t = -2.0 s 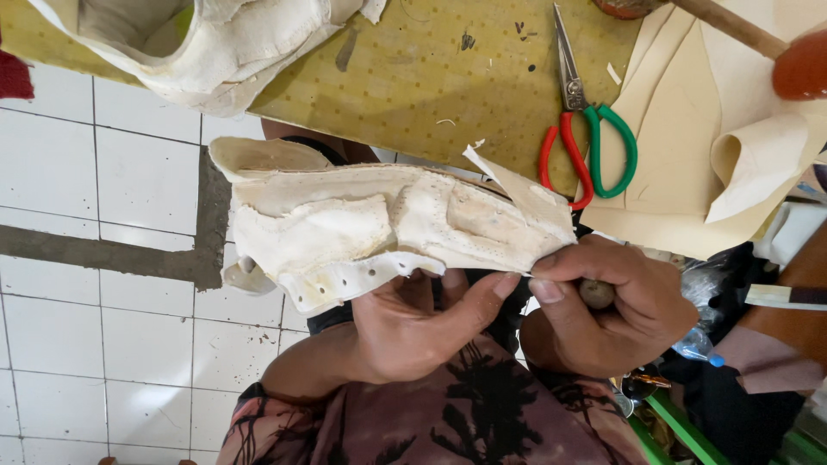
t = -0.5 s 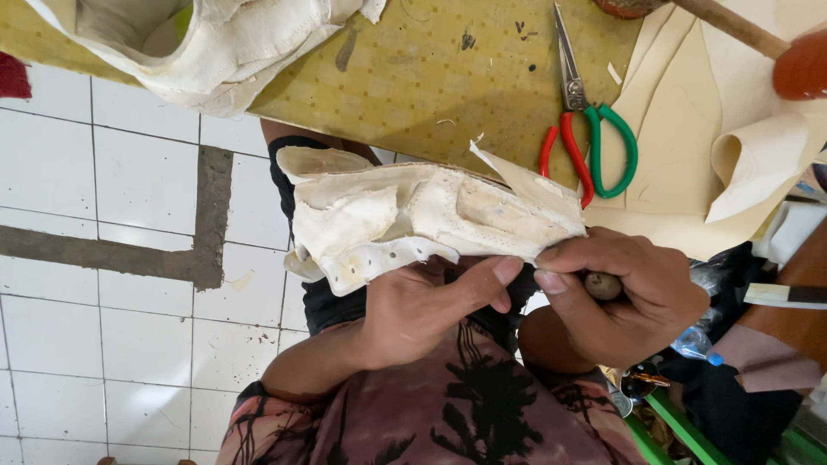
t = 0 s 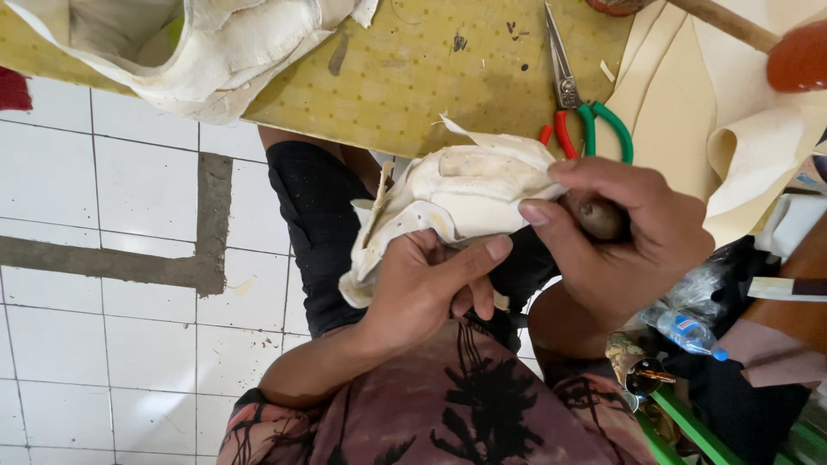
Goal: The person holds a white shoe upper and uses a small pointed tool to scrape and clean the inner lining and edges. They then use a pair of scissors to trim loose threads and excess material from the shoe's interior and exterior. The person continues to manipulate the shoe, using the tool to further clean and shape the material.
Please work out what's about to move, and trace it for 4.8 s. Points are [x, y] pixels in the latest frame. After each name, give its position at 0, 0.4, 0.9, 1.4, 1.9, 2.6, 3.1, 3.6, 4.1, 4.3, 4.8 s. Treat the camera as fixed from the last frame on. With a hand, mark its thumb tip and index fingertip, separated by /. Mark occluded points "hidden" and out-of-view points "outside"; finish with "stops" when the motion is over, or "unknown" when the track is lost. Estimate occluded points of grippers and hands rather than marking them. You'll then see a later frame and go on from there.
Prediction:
white shoe upper: [459, 200] [468, 193] [486, 198] [517, 184] [477, 203] [474, 186] [479, 194] [480, 197] [484, 206] stops
wooden-handled pointed tool: [596, 216] [579, 215] [571, 212] hidden hidden [505, 275] [512, 289] [505, 286] [504, 287] [507, 292] [512, 286]
left hand: [506, 249]/[490, 302] [468, 231]/[458, 255] [447, 228]/[476, 243] [452, 275]/[457, 228] [465, 246]/[489, 200] [449, 226]/[483, 188] [461, 241]/[498, 211] [457, 243]/[498, 222] [461, 252]/[503, 222] [461, 258]/[509, 214] [465, 252]/[503, 235]
right hand: [529, 199]/[568, 180] [527, 204]/[552, 187] [536, 208]/[538, 161] [576, 201]/[611, 167] [537, 223]/[575, 181] [510, 286]/[513, 251] [509, 291]/[526, 257] [514, 302]/[517, 269] [509, 308]/[518, 275] [519, 311]/[521, 276] [526, 303]/[524, 268]

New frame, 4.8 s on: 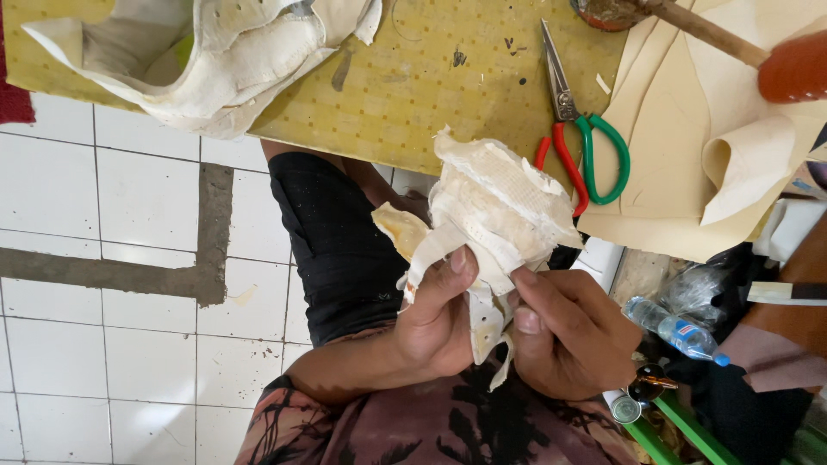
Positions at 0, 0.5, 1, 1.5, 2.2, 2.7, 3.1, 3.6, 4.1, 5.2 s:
white shoe upper: [488, 220] [490, 223] [490, 219] [485, 220] [487, 223] [453, 228] [471, 220] [473, 206] [476, 212] [484, 211]
wooden-handled pointed tool: [514, 297] [513, 299] [510, 297] [517, 294] [523, 302] [534, 293] [502, 298] [542, 292] [528, 276] hidden
left hand: [468, 263]/[505, 246] [473, 269]/[500, 225] [470, 264]/[504, 222] [478, 273]/[492, 222] [477, 285]/[501, 239] [470, 272]/[474, 254] [489, 271]/[491, 312] [475, 257]/[483, 210] [480, 264]/[491, 226] [489, 255]/[487, 212]
right hand: [528, 314]/[526, 279] [518, 306]/[529, 285] [520, 303]/[523, 283] [530, 302]/[528, 277] [542, 317]/[529, 283] [539, 304]/[532, 267] [503, 314]/[524, 278] [545, 304]/[549, 269] [551, 285]/[555, 276] [559, 272]/[547, 266]

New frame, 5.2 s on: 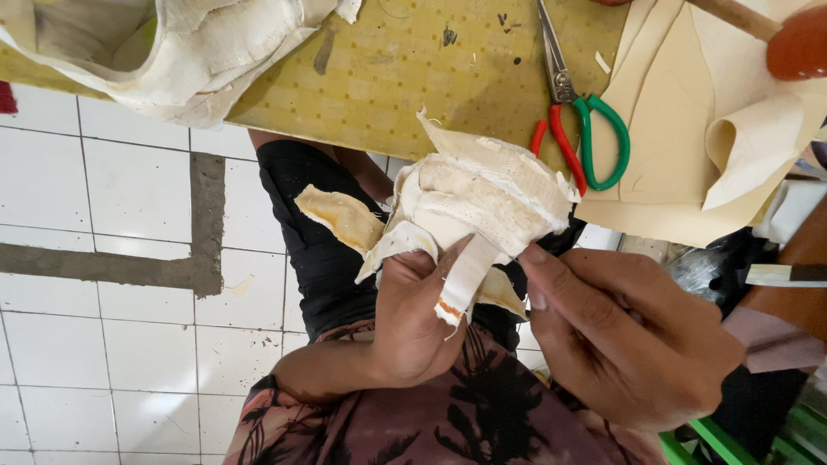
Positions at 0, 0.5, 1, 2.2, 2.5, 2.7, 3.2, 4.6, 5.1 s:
wooden-handled pointed tool: hidden [500, 272] [509, 266] [503, 272] [506, 279] [505, 277] [498, 278] [508, 278] [519, 279]
left hand: [478, 252]/[477, 206] [491, 263]/[485, 212] [501, 278]/[492, 227] [472, 244]/[473, 191] [476, 249]/[482, 188] [474, 250]/[482, 189] [478, 256]/[484, 188] [491, 264]/[495, 212] [497, 264]/[509, 233]
right hand: [551, 271]/[537, 266] [507, 270]/[525, 266] [528, 269]/[540, 265] [511, 277]/[519, 254] [513, 292]/[525, 264] [515, 289]/[524, 265] [508, 266]/[525, 275] [523, 272]/[532, 271] [528, 301]/[535, 266]

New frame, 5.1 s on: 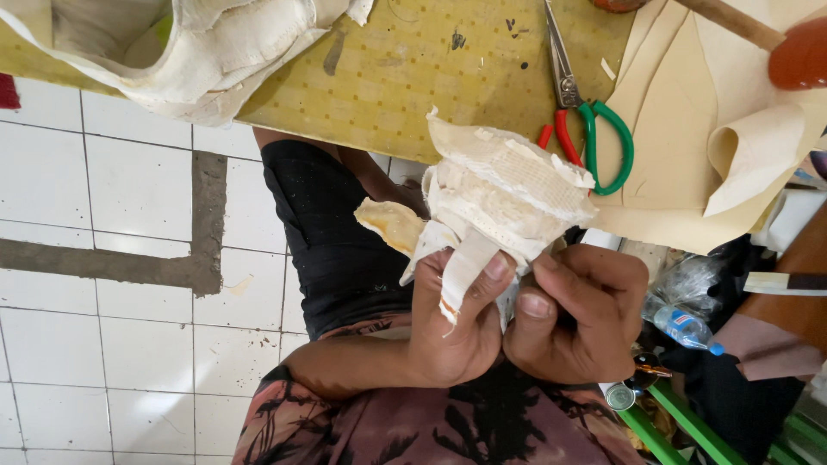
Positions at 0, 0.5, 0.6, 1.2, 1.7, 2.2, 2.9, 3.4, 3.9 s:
wooden-handled pointed tool: [530, 279] [534, 276] [555, 264] [534, 279] [542, 275] [541, 271] [529, 263] [530, 267] [541, 270]
left hand: [508, 265]/[520, 233] [510, 273]/[515, 234] [512, 275]/[518, 242] [504, 266]/[509, 211] [519, 274]/[517, 228] [511, 265]/[511, 238] [502, 259]/[510, 222] [510, 268]/[517, 235] [514, 271]/[511, 222]
right hand: [539, 301]/[545, 266] [543, 287]/[555, 267] [553, 285]/[564, 257] [541, 294]/[552, 267] [545, 296]/[557, 270] [551, 285]/[557, 253] [536, 279]/[552, 254] [541, 280]/[550, 262] [551, 280]/[551, 255]

